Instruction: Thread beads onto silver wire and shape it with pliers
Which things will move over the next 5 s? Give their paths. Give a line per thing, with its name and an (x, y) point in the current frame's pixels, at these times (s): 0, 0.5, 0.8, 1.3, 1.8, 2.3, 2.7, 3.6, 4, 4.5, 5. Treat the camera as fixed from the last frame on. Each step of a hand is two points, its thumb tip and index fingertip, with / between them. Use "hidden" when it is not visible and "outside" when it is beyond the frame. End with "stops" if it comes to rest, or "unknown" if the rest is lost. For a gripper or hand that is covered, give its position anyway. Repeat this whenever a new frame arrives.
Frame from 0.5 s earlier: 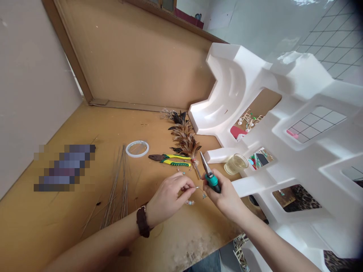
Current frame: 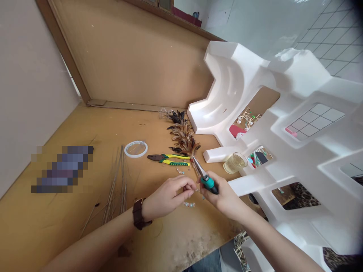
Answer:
teal-handled pliers: (207, 181) (214, 177) (186, 193) (179, 197) stops
silver wire with beads: (193, 196) (193, 194) (190, 189) (187, 183) (188, 182) (188, 184) (190, 187) (189, 188) (189, 189) (190, 189) (190, 193)
left hand: (192, 191)/(196, 191) (190, 182)/(190, 185) (186, 175)/(186, 176) (183, 171)/(183, 172) (182, 172)/(184, 172) (185, 175)/(186, 176) (187, 177)/(188, 175) (188, 181)/(193, 183) (189, 183)/(191, 187) (188, 181)/(192, 186) (187, 184)/(189, 189)
right hand: (203, 192)/(199, 186) (205, 183)/(205, 178) (187, 198)/(187, 189) (189, 184)/(185, 182) (198, 177)/(197, 181) (194, 180)/(192, 176) (197, 174)/(195, 179) (197, 180)/(196, 181) (196, 181)/(197, 183) (196, 182)/(196, 183) (194, 183)/(194, 185)

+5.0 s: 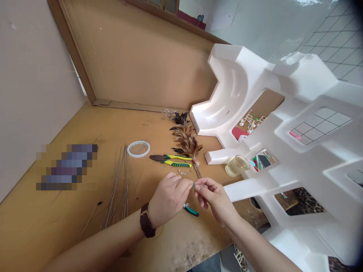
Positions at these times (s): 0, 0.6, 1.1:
left hand: (189, 186)/(191, 190) (188, 187)/(194, 183) (188, 187)/(194, 182)

